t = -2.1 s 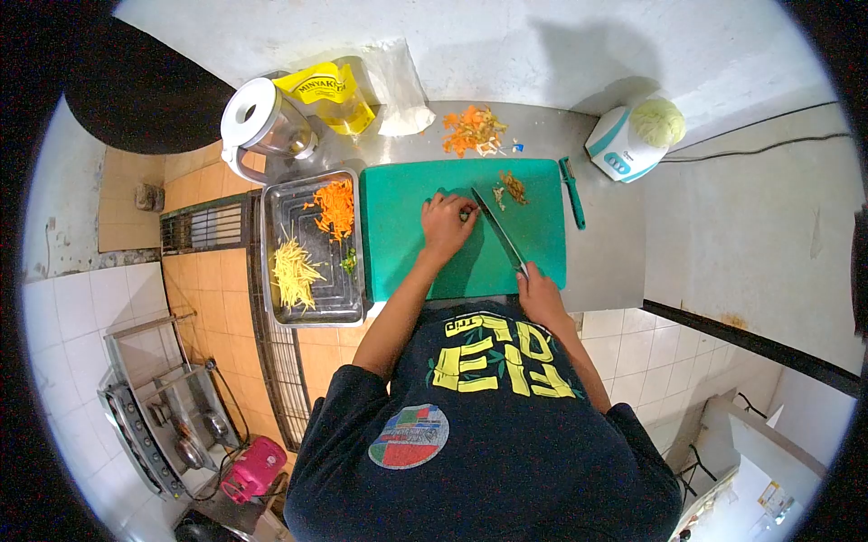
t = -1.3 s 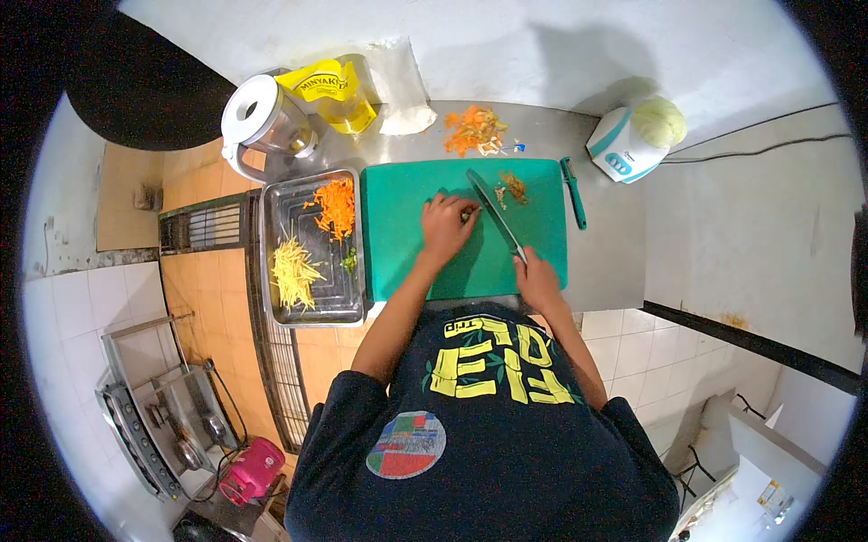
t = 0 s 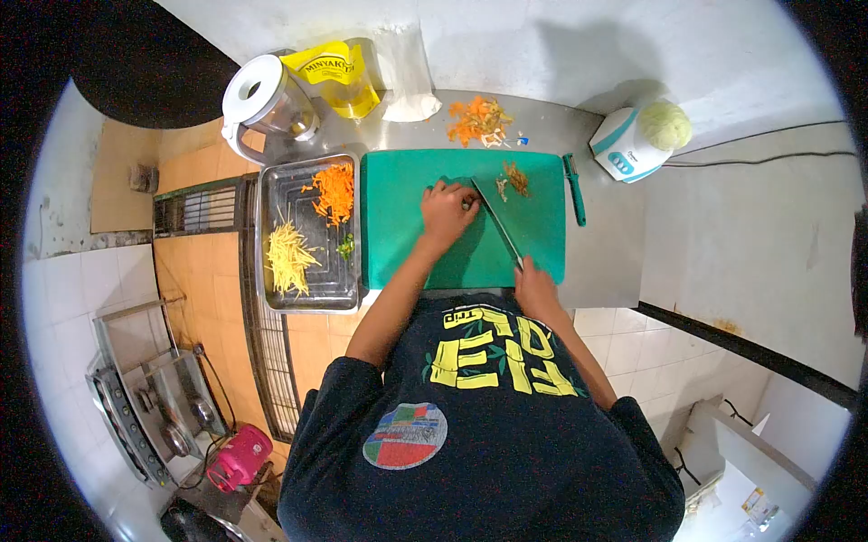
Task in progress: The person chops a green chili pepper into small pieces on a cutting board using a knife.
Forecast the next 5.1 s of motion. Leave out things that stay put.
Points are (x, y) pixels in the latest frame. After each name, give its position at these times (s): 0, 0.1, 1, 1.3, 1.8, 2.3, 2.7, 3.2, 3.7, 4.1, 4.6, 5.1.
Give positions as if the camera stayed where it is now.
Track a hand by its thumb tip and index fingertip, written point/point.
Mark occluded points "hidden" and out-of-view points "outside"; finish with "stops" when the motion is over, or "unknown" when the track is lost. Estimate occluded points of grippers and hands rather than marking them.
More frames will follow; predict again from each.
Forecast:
large kitchen knife: (500, 226) (504, 233) (503, 238) (505, 242) (494, 229) (506, 243) (504, 239) (496, 244) (513, 261) (512, 251) (507, 251) (502, 244)
right hand: (516, 271)/(526, 264) (518, 274)/(528, 267) (512, 279)/(521, 269) (518, 283)/(526, 276) (506, 276)/(514, 269) (520, 290)/(528, 278) (516, 284)/(523, 274) (506, 288)/(515, 279) (527, 303)/(534, 295) (523, 293)/(530, 287) (518, 293)/(526, 284) (513, 287)/(519, 281)

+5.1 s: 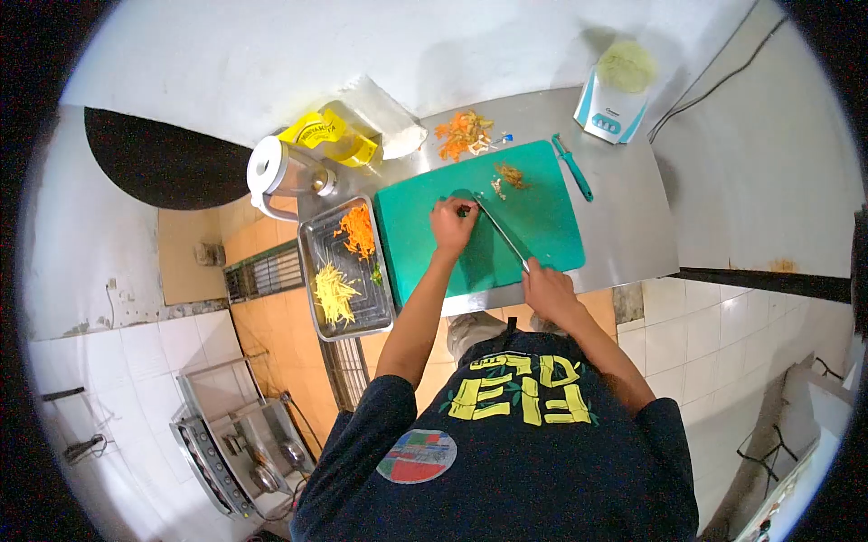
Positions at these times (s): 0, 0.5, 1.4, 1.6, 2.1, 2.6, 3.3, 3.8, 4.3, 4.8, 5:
large kitchen knife: (506, 238) (525, 246) (518, 244) (518, 244) (511, 241) (503, 231) stops
right hand: (525, 277)/(533, 270) (542, 280)/(550, 277) (536, 281)/(543, 277) (533, 280)/(542, 277) (528, 279)/(537, 276) (522, 271)/(531, 265) stops

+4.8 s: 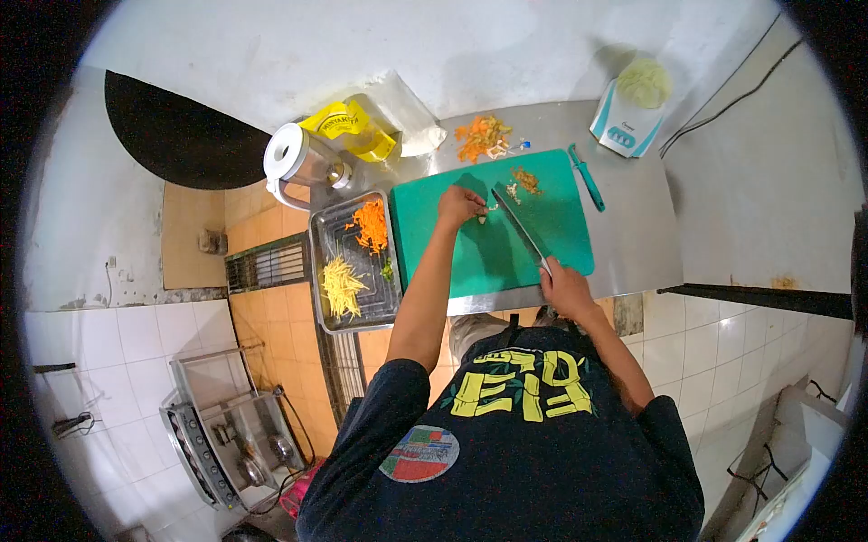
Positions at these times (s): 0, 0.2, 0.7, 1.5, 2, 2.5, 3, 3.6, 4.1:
large kitchen knife: (523, 233) (520, 237) (520, 234) (524, 237) (524, 234) (543, 223) (526, 236) (518, 242) (518, 246)

